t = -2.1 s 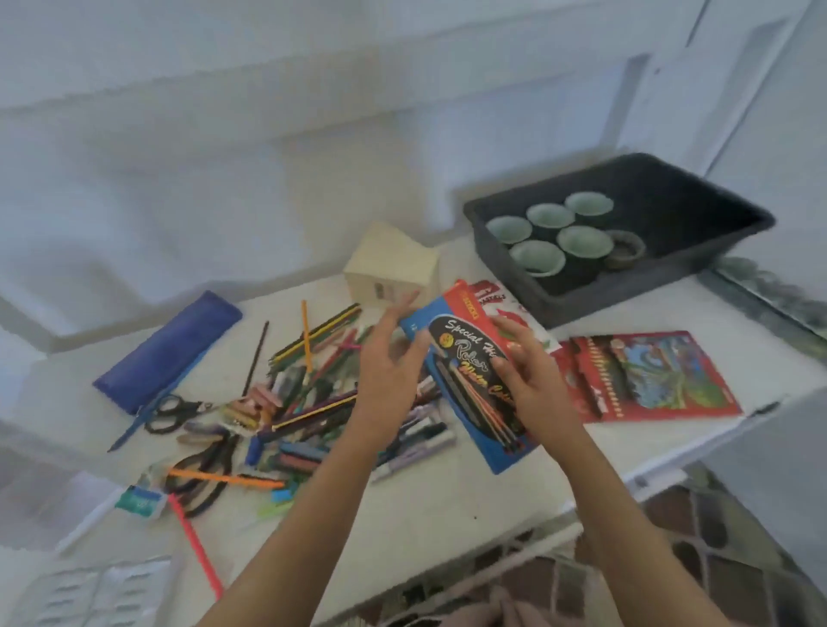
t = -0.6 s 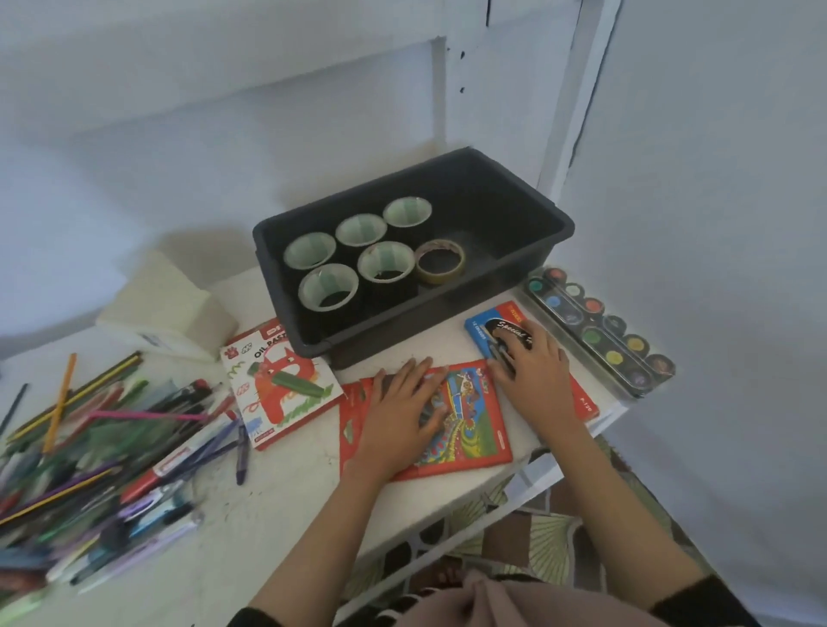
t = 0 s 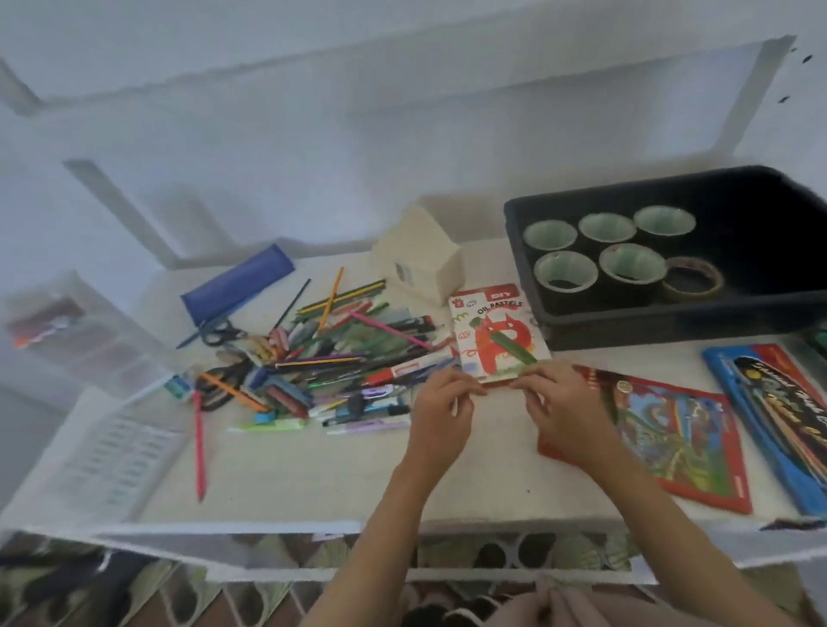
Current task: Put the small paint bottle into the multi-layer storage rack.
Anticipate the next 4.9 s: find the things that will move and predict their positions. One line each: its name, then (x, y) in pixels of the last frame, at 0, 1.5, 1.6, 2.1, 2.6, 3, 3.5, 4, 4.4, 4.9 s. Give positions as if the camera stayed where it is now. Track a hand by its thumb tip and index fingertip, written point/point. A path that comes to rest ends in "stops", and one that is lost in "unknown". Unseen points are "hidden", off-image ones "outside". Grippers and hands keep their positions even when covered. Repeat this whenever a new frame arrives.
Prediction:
blue marker: hidden (332, 378) (316, 362) (137, 359) (4, 354) hidden hidden hidden hidden hidden
pale lilac marker: (370, 425) (351, 417) (351, 408) (203, 363) (33, 307) (71, 320) (88, 316) (83, 316) stops
left hand: (463, 394)/(479, 391) (307, 377)/(316, 378) (292, 367)/(307, 372) (164, 385)/(156, 361) (14, 364)/(7, 343) (57, 376)/(69, 346) (73, 369)/(76, 354) (68, 363)/(54, 356) (67, 366)/(58, 356) (71, 382)/(53, 348)
right hand: (527, 400)/(517, 386) (362, 416)/(367, 397) (362, 405)/(370, 384) (218, 350)/(204, 345) (40, 312)/(19, 302) (49, 320)/(75, 318) (89, 311)/(90, 315) (83, 320)/(84, 316) (79, 322)/(81, 316) (58, 324)/(72, 317)

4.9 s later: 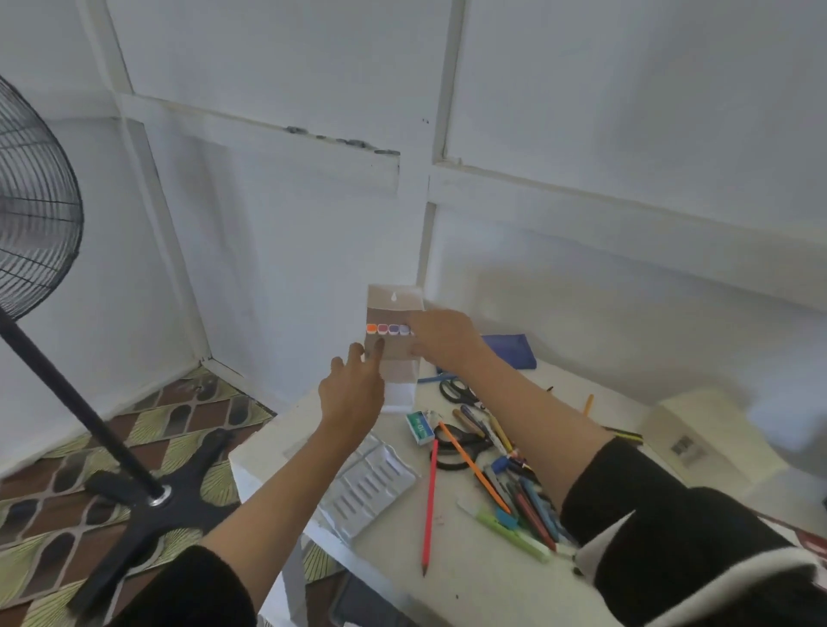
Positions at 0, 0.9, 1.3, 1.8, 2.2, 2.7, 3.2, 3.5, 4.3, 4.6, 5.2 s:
light green marker: (509, 533) (537, 536) (549, 537) (548, 494) (518, 465) (471, 473) (391, 371) (380, 357) stops
pale yellow marker: hidden hidden hidden (602, 495) (652, 516) (559, 476) (476, 387) (450, 378) (394, 358) stops
left hand: (369, 376)/(375, 341) (541, 559)/(549, 549) (542, 549)/(552, 535) (549, 499)/(552, 485) (523, 474)/(527, 459) (477, 472)/(468, 469) (399, 380)/(395, 367) (382, 363)/(384, 345) (384, 358)/(387, 346) (381, 354)/(386, 348) (435, 411)/(458, 400)
right hand: (408, 330)/(410, 327) (579, 559)/(568, 540) (587, 570)/(579, 542) (596, 495)/(599, 490) (653, 471)/(656, 462) (566, 487)/(568, 475) (481, 387)/(488, 383) (418, 379)/(405, 350) (396, 351)/(401, 341) (393, 352)/(395, 348) (520, 423)/(516, 393)

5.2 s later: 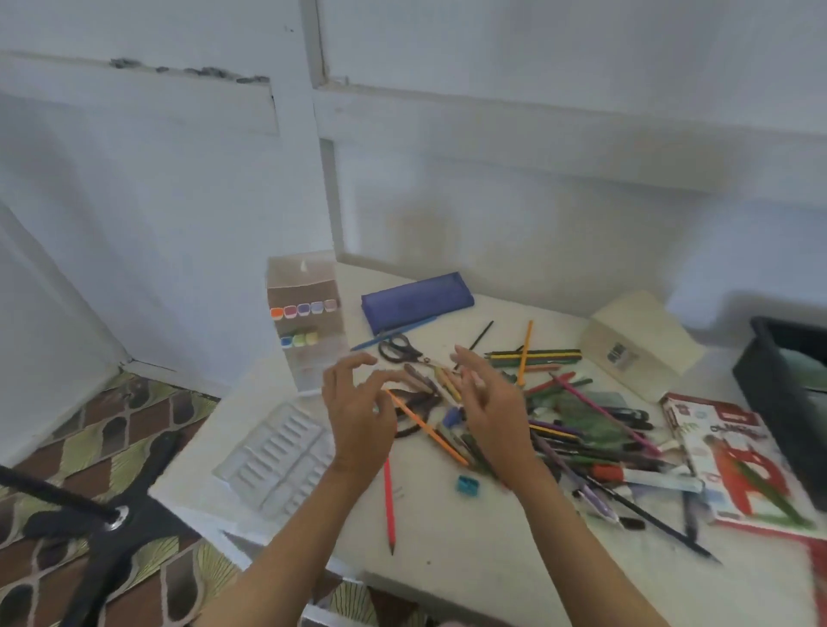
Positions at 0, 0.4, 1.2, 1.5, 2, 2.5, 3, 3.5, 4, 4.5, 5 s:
pink marker: hidden hidden (688, 422) (703, 403) (636, 364) (377, 362) hidden hidden hidden (326, 336) (326, 336)
purple marker: hidden hidden (669, 468) (716, 445) (694, 400) (468, 363) (336, 340) stops
left hand: (372, 388)/(395, 370) (612, 452)/(626, 460) (705, 423)/(692, 420) (714, 396)/(714, 390) (646, 375)/(644, 366) (393, 357)/(396, 351) (327, 345)/(332, 329) (325, 332)/(326, 321) (321, 330)/(327, 318) (343, 375)/(367, 369) (491, 382)/(499, 381)
right hand: (464, 378)/(455, 347) (706, 460)/(684, 444) (698, 457)/(687, 449) (726, 420)/(723, 403) (700, 384)/(691, 369) (477, 350)/(466, 350) (344, 340)/(333, 333) (350, 341)/(328, 319) (349, 361)/(339, 345) (436, 381)/(414, 348) (602, 382)/(582, 374)

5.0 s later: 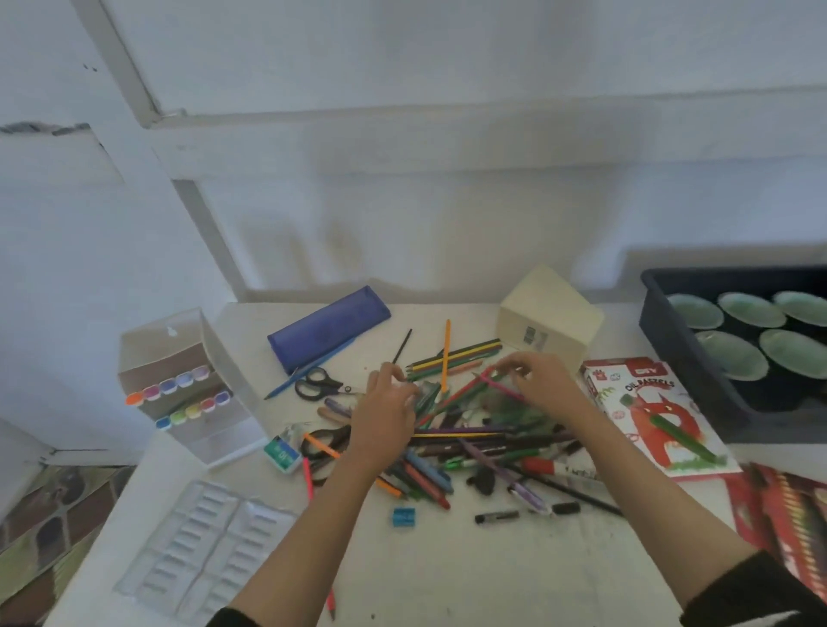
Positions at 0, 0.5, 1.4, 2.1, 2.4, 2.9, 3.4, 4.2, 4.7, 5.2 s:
teal marker: hidden hidden (433, 383) (383, 372) (336, 381) (173, 452) (186, 450) stops
pale peach marker: hidden hidden (446, 412) (427, 404) (379, 384) (215, 434) (206, 441) stops
left hand: (408, 399)/(417, 396) (443, 398)/(440, 375) (435, 360)/(430, 355) (380, 355)/(377, 342) (340, 382)/(332, 370) (184, 462)/(175, 449) (192, 449)/(195, 427) (188, 459)/(186, 432) (360, 452)/(374, 442) (470, 378)/(469, 355)
right hand: (514, 371)/(495, 367) (452, 387)/(456, 386) (439, 412)/(438, 398) (429, 395)/(424, 387) (371, 381)/(366, 370) (216, 443)/(220, 435) (199, 447)/(186, 431) (212, 445)/(189, 417) (471, 359)/(454, 355) (502, 363)/(488, 361)

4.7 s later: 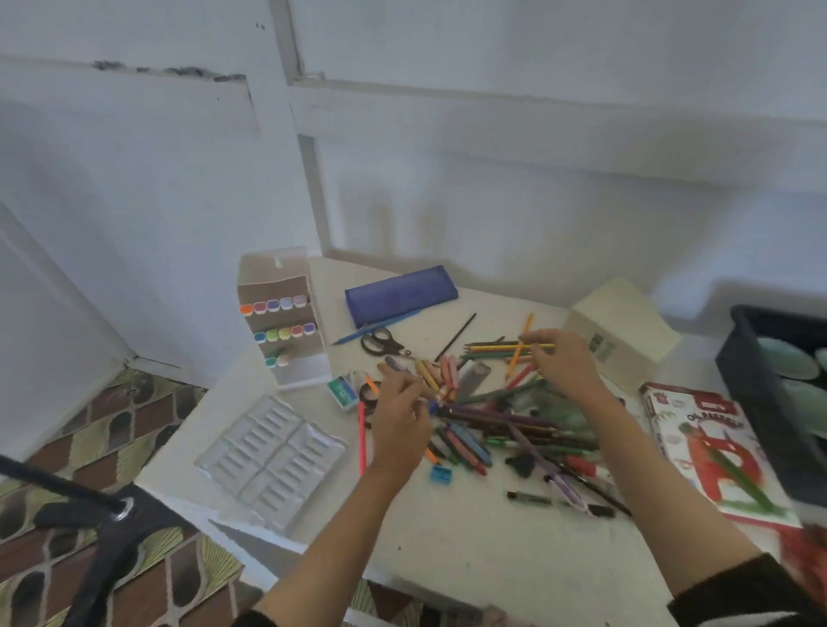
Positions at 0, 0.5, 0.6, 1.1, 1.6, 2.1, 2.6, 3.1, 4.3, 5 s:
neon yellow-green marker: hidden hidden hidden (554, 349) (537, 330) (342, 352) (297, 360) stops
small green and blue box: (342, 392) (342, 392) (342, 392) (342, 392) (342, 392) (342, 392) hidden hidden (327, 396) (294, 380)
small red and white box: hidden hidden hidden hidden hidden hidden hidden hidden (356, 390) (312, 388)
left hand: (414, 406)/(429, 401) (526, 369)/(529, 348) (528, 373)/(527, 353) (502, 380)/(496, 372) (432, 375)/(443, 371) (270, 336)/(286, 323) (259, 325)/(250, 280) (271, 331)/(248, 278) (343, 402)/(327, 373) (293, 383)/(293, 368)
right hand: (534, 350)/(518, 342) (561, 362)/(546, 359) (553, 356)/(550, 363) (571, 314)/(570, 309) (539, 317)/(545, 309) (353, 357)/(346, 343) (296, 365)/(289, 349) (299, 360)/(282, 345) (345, 391)/(346, 371) (323, 400)/(318, 386)

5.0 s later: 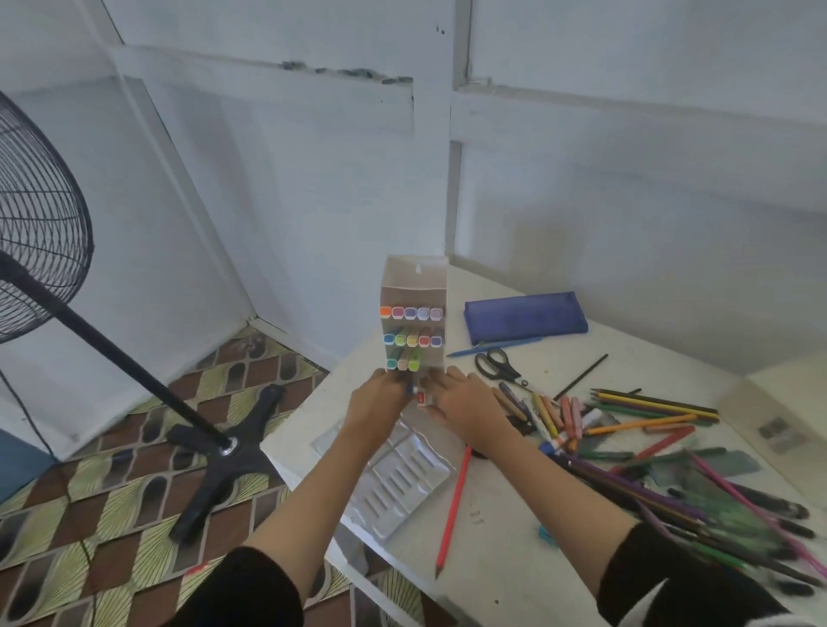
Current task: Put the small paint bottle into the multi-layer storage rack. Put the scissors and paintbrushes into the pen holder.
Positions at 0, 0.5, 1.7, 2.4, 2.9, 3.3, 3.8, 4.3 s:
small red and white box: (421, 397) hidden (420, 378) stops
cream pen holder: (783, 416) (783, 416) (783, 416) (783, 416) (823, 420) outside (823, 398) (825, 412)
left hand: (406, 389)/(408, 373) (388, 392)/(405, 370) (400, 409)/(408, 418) (685, 462)/(694, 480) outside/(817, 373) outside/(794, 365) (816, 409)/outside (695, 404)/(714, 391)
right hand: (432, 413)/(429, 397) (448, 418)/(436, 397) (468, 428)/(452, 407) outside outside outside outside (824, 460)/outside

